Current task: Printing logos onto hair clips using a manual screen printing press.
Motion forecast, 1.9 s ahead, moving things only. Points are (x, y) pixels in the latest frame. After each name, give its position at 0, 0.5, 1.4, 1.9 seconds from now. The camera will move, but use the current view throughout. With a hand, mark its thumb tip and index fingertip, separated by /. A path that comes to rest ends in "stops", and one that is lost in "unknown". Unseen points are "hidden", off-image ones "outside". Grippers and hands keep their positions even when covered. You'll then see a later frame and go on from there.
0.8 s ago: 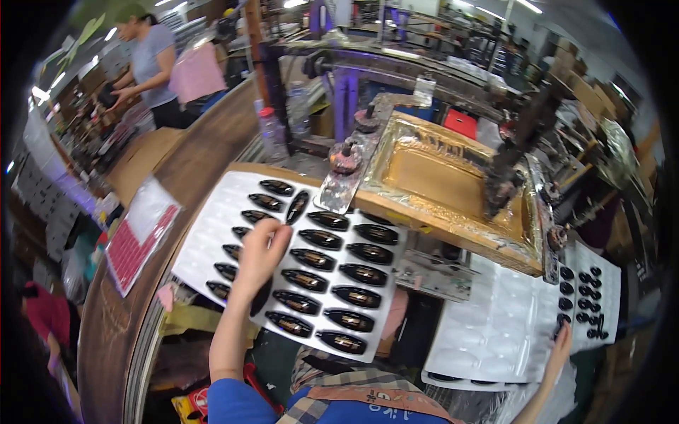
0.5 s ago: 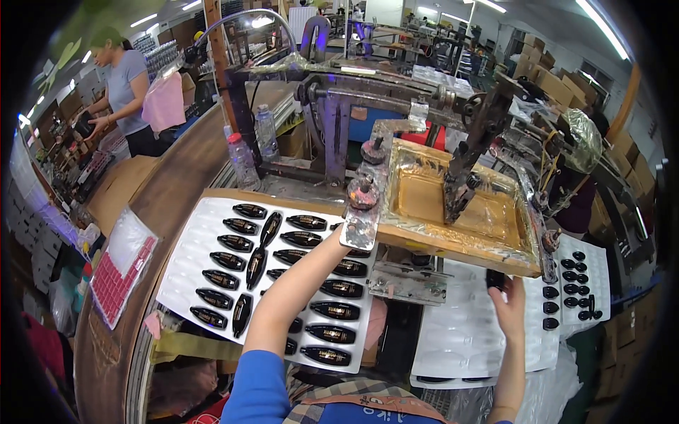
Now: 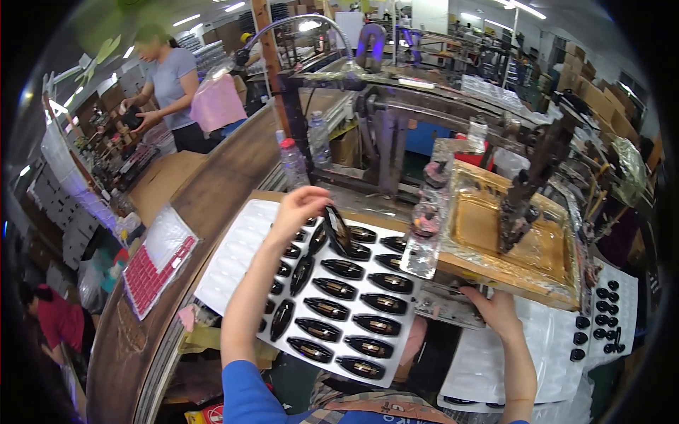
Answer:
black oval hair clip: (337, 230) (262, 204) stops
black oval hair clip: (577, 354) (565, 338) (540, 310) hidden
left hand: (322, 200)/(325, 194) (246, 195)/(244, 194) (443, 240)/(448, 233) (298, 189)/(300, 184)
right hand: (465, 292)/(474, 272) (569, 326)/(579, 320) (533, 316)/(545, 297) (482, 310)/(493, 288)

